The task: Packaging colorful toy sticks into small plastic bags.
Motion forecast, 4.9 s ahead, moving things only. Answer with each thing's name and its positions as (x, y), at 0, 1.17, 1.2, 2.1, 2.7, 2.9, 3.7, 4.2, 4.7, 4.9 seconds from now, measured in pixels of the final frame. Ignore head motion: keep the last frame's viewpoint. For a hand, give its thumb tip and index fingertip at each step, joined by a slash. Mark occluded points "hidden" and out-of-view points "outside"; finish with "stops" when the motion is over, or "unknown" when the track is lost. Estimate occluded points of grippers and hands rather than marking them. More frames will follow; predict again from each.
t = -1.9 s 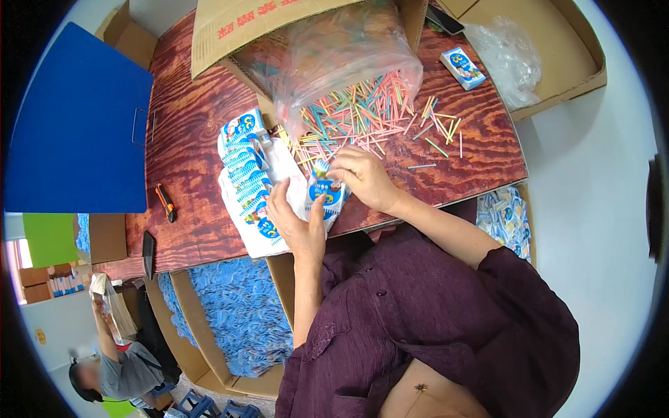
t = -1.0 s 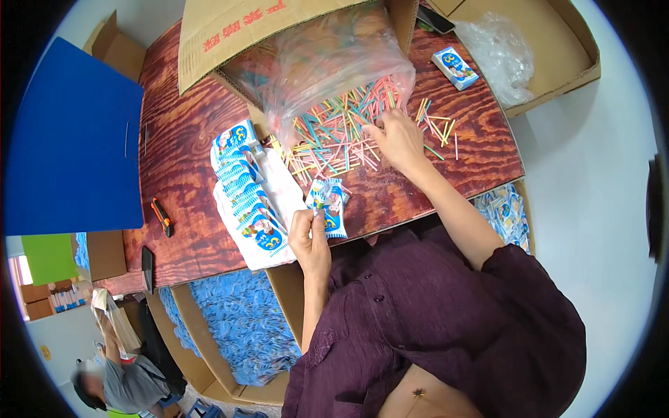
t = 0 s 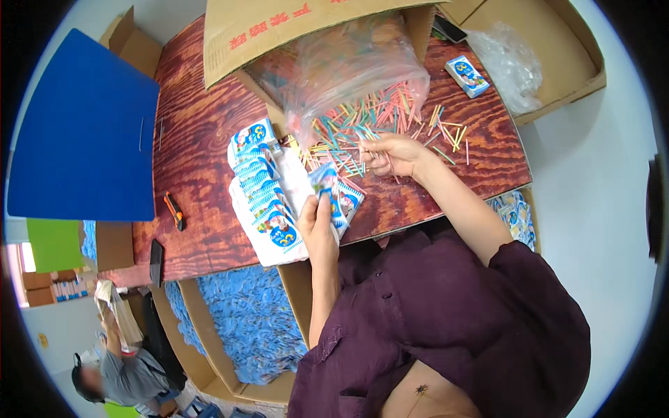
small blue and white printed bag: (325, 185) (319, 156) (319, 157) (320, 191) (331, 198) (332, 203) (366, 217) (371, 219) (358, 208) (351, 219)
bunch of colorful sticks: (376, 152) (379, 152) (380, 147) (382, 159) (384, 189) (383, 191) (383, 162) (372, 182) hidden hidden
left hand: (326, 197)/(331, 197) (322, 165)/(327, 155) (321, 169)/(326, 157) (321, 203)/(326, 195) (325, 206)/(328, 200) (326, 211)/(328, 204) (352, 219)/(356, 225) (358, 220)/(364, 218) (340, 217)/(343, 203) (346, 220)/(347, 211)
right hand: (362, 141)/(362, 148) (367, 144)/(363, 151) (366, 139)/(364, 144) (367, 166)/(368, 173) (365, 195)/(370, 192) (365, 193)/(367, 192) (376, 122)/(359, 146) (355, 153)/(342, 179) (366, 218)/(341, 175) (362, 226)/(328, 198)

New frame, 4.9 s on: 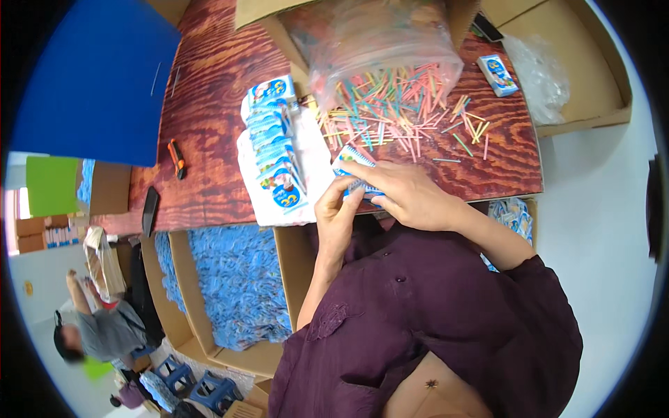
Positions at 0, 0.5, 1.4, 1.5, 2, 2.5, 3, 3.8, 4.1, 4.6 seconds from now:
small blue and white printed bag: (363, 188) (275, 186) (282, 194) stops
small blue and white printed bag: (350, 160) (350, 160) (348, 169) (345, 172) (344, 173) (342, 173) (345, 170) (376, 118) (373, 128) (331, 147)
bunch of colorful sticks: hidden hidden hidden hidden hidden (390, 97) (400, 114) (399, 155) (401, 164) (395, 161)
left hand: (356, 190)/(358, 181) (269, 181)/(258, 184) (346, 178)/(338, 171) (343, 179)/(334, 174) (338, 180)/(338, 182) (333, 180)/(334, 184) (332, 172)/(336, 177) (363, 121)/(370, 118) (362, 131)/(366, 131) (322, 152)/(331, 155)
right hand: (372, 198)/(344, 161) (366, 197)/(351, 178) (352, 169)/(357, 160) (356, 169)/(359, 163) (375, 120)/(394, 105) (385, 115)/(384, 106) (389, 103)/(389, 107) (370, 140)/(378, 153) (372, 152)/(381, 157) (377, 157)/(379, 158)

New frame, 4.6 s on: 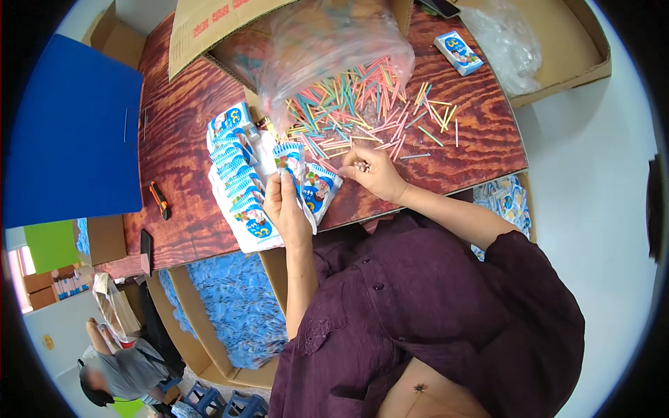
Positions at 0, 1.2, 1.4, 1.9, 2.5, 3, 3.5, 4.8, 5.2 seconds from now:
small blue and white printed bag: (291, 167) (315, 185) (309, 189) (329, 196) (346, 201) (340, 195) (324, 200) (259, 209) hidden
bunch of colorful sticks: (362, 166) (365, 162) (365, 170) (359, 167) (346, 165) hidden hidden hidden hidden
stack of filled blue and white bags: (240, 183) (240, 183) (240, 183) (240, 183) (240, 183) (240, 183) (240, 183) (244, 192) (242, 211)
left hand: (284, 174)/(293, 174) (305, 191)/(313, 189) (302, 195)/(309, 193) (319, 198)/(323, 195) (328, 197)/(335, 194) (324, 197)/(329, 192) (328, 199)/(324, 186) (281, 206)/(226, 212) (281, 203)/(218, 222)
right hand: (342, 165)/(345, 166) (342, 169)/(344, 160) (347, 181)/(346, 166) (348, 151)/(343, 157) (337, 122)/(319, 147) (320, 185)/(302, 169) (342, 205)/(307, 169) (229, 177)/(226, 163) (233, 197)/(234, 181)

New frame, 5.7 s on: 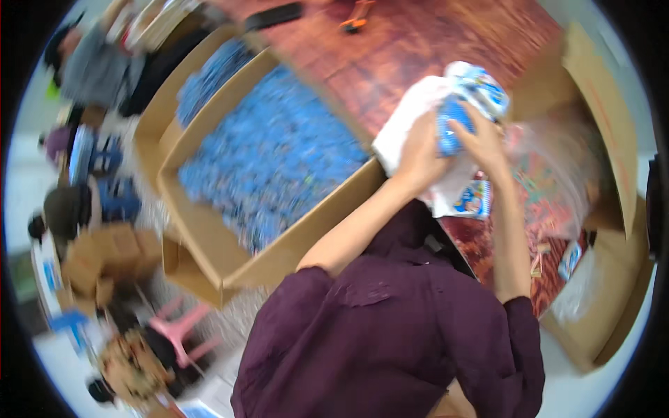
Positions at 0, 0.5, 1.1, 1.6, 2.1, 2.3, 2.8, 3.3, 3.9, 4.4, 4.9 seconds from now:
stack of filled blue and white bags: (454, 125) (463, 114) (241, 215) (233, 219) (239, 209) (237, 209) (234, 211) (232, 208) hidden hidden hidden
left hand: (451, 157)/(436, 106) (446, 138)/(438, 97) (261, 229)/(236, 202) (250, 236)/(230, 210) (252, 225)/(235, 203) (248, 221)/(234, 202) (252, 223)/(223, 209) (247, 215)/(240, 209) (249, 215)/(226, 202) (242, 213)/(228, 195) (437, 148)/(448, 116)
right hand: (453, 123)/(461, 101) (464, 113)/(463, 94) (254, 208)/(254, 196) (243, 215)/(246, 203) (253, 209)/(250, 194) (252, 208)/(248, 194) (256, 207)/(251, 193) (249, 211)/(246, 205) (250, 211)/(252, 205) (373, 217)/(370, 200) (573, 335)/(577, 322)

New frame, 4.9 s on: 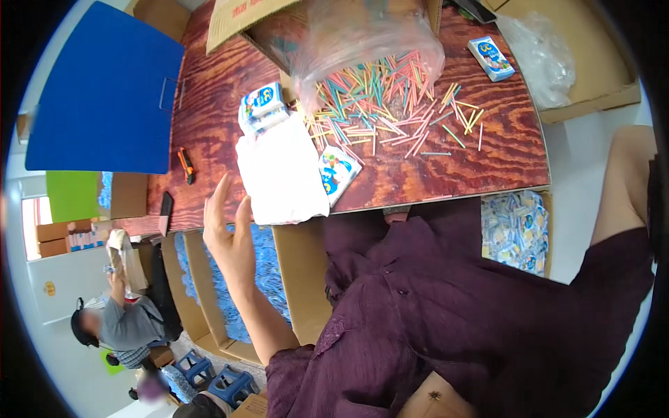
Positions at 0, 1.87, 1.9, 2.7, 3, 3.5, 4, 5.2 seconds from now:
small blue and white printed bag: (336, 172) (329, 166) (330, 166) (323, 167) (319, 165) (359, 141) (315, 59) (335, 145)
bunch of colorful sticks: hidden hidden hidden hidden hidden hidden (394, 52) (367, 94)
left hand: (245, 203)/(228, 183) (329, 171)/(325, 170) (328, 171)/(325, 168) (306, 168)/(308, 168) (300, 170)/(303, 172) (343, 139)/(342, 140) (305, 66)/(314, 67) (328, 150)/(335, 153)
right hand: (562, 115)/(546, 99) (341, 159)/(343, 159) (334, 161)/(339, 160) (341, 156)/(348, 150) (377, 61)/(385, 52) (381, 64)/(381, 52) (383, 48)/(381, 44) (359, 95)/(363, 101)

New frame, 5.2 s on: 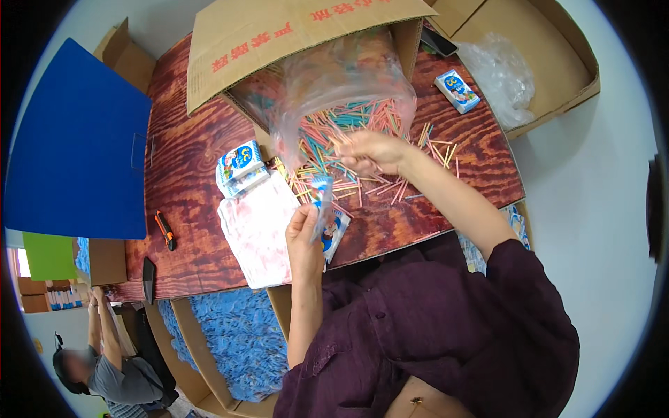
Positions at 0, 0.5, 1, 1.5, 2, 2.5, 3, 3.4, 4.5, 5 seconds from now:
small blue and white printed bag: (322, 203) (348, 183) (321, 212) (339, 234) (361, 234) (357, 235) (351, 234) (354, 231) (354, 242) (357, 237)
bunch of colorful sticks: (346, 146) (368, 191) (374, 211) (372, 206) (379, 191) (370, 205) hidden hidden hidden hidden
left hand: (314, 208)/(321, 210) (334, 187)/(341, 185) (316, 223)/(321, 221) (321, 236)/(325, 233) (341, 238)/(343, 235) (338, 237)/(341, 233) (329, 240)/(332, 235) (337, 236)/(338, 228) stops
right hand: (339, 149)/(342, 154) (351, 200)/(348, 197) (355, 218)/(358, 209) (361, 199)/(359, 205) (380, 154)/(357, 162) (370, 167)/(344, 181) (336, 254)/(323, 200) (404, 201)/(403, 188) (349, 234)/(346, 225) (360, 216)/(358, 209)

